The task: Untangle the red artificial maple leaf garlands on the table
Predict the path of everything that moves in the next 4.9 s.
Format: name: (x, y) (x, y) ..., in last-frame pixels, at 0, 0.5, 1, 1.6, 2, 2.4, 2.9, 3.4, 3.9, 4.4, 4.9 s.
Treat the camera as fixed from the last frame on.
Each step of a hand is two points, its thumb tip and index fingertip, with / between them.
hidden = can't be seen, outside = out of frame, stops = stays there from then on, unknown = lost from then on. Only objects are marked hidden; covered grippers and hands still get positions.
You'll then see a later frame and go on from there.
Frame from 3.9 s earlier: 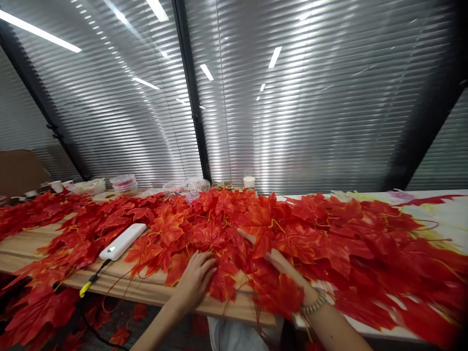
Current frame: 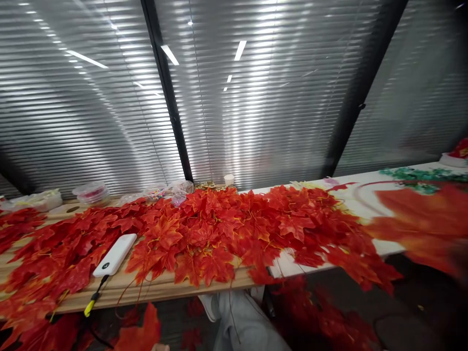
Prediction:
red artificial maple leaf garland: hidden hidden (290, 291) (280, 277) (282, 277) (282, 278) (284, 278) (289, 277) (287, 279) stops

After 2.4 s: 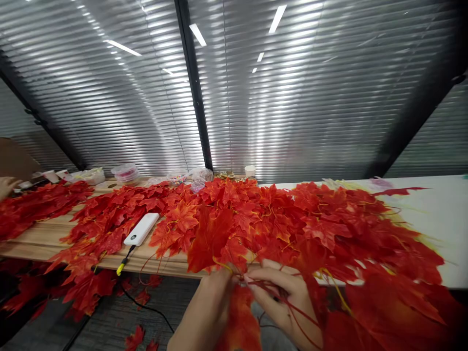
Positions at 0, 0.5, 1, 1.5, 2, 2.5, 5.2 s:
red artificial maple leaf garland: (303, 291) (306, 291) (314, 293) (310, 293) (307, 292) (307, 293) (300, 291)
left hand: (233, 283)/(246, 286) (236, 284)/(250, 286) (237, 282)/(245, 294) (227, 293)/(245, 289) (237, 282)/(248, 290) (238, 293)/(249, 288) (235, 308)/(239, 321)
right hand: (248, 279)/(243, 283) (252, 278)/(245, 279) (257, 281)/(251, 282) (252, 282)/(245, 285) (251, 283)/(242, 283) (252, 290)/(243, 292) (242, 299)/(243, 310)

